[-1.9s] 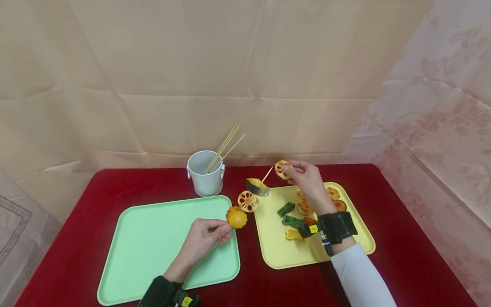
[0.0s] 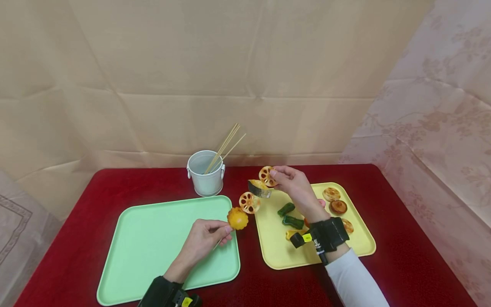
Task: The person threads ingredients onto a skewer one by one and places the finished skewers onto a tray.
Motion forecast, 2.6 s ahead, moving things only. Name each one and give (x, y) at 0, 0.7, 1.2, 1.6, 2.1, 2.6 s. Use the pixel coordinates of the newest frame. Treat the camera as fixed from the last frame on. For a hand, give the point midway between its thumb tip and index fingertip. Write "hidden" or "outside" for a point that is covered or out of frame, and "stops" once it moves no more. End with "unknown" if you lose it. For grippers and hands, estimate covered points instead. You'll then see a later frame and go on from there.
skewer loaded with corn, lotus root and pumpkin: (249, 203) (253, 204) (249, 203) (246, 205) (243, 205) (222, 205)
lotus root slice: (269, 177) (271, 175) (269, 178) (266, 180) (265, 180) (242, 177)
left hand: (234, 230) (237, 233) (232, 231) (230, 230) (226, 229) (206, 232)

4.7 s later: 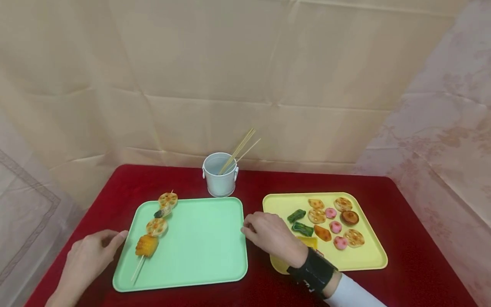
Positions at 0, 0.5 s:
left hand: (126, 238) (135, 223)

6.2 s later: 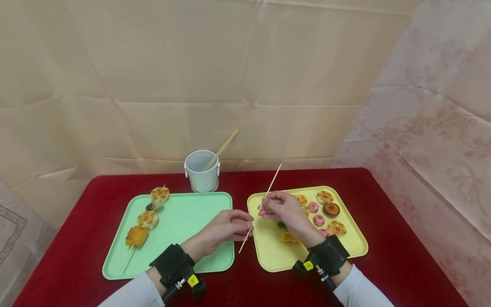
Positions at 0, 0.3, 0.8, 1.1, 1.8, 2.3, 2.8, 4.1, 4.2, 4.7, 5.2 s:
thin bamboo skewer: (261, 207) (259, 209) (249, 208) (241, 209) (237, 210) (237, 210) (235, 208) (241, 214) stops
green pepper piece: (280, 213) (280, 213) (280, 213) (280, 213) (280, 213) (280, 212) (278, 197) (272, 184) (272, 184) (269, 183) (267, 184)
left hand: (253, 222) (255, 224) (243, 226) (236, 225) (232, 223) (232, 224) (228, 224) (225, 232) (225, 232) (226, 231) (229, 229)
right hand: (264, 202) (262, 203) (279, 194) (281, 201) (280, 210) (282, 210) (280, 195) (277, 183) stops

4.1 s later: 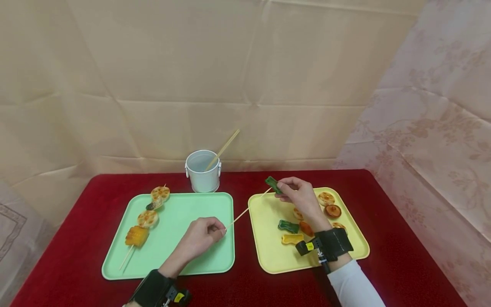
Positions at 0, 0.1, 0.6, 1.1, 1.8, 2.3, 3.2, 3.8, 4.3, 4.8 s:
green pepper piece: (274, 185) (273, 185) (271, 185) (268, 185) (264, 191) (261, 195) (248, 210) (245, 214) (240, 214) (237, 215)
left hand: (226, 233) (226, 232) (227, 232) (229, 230) (239, 227) (247, 225) (247, 222) (245, 222) (240, 223) (237, 224)
right hand: (279, 184) (279, 184) (277, 184) (276, 185) (272, 190) (268, 193) (255, 208) (262, 205) (285, 212) (292, 223)

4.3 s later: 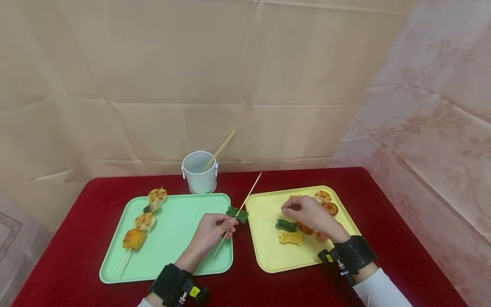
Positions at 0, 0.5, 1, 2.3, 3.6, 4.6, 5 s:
thin bamboo skewer: (238, 214) (235, 215) (234, 216) (228, 213) (234, 222) stops
green pepper piece: (237, 214) (234, 215) (234, 216) (227, 213) (232, 224) (232, 220) (232, 220)
green pepper piece: (286, 225) (286, 225) (286, 225) (266, 186) (264, 185) (252, 195) (246, 201)
left hand: (237, 223) (234, 224) (234, 225) (228, 222) (231, 232) stops
right hand: (283, 211) (289, 222) (289, 224) (272, 185) (272, 183) (259, 195) (252, 200)

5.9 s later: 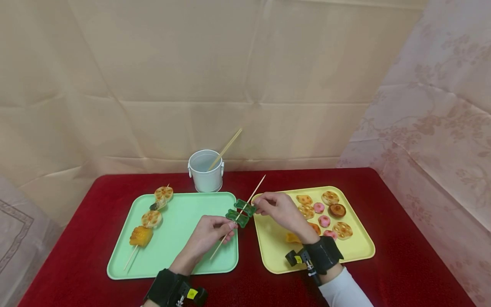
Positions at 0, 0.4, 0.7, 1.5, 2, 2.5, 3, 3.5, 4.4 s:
yellow pepper piece: (295, 238) (295, 238) (295, 238) (295, 238) (296, 238) (292, 227) (276, 197) (266, 181) (274, 175)
right hand: (255, 203) (259, 200) (266, 199) (297, 225) (299, 234) (296, 224) (280, 196) (273, 179) (281, 175)

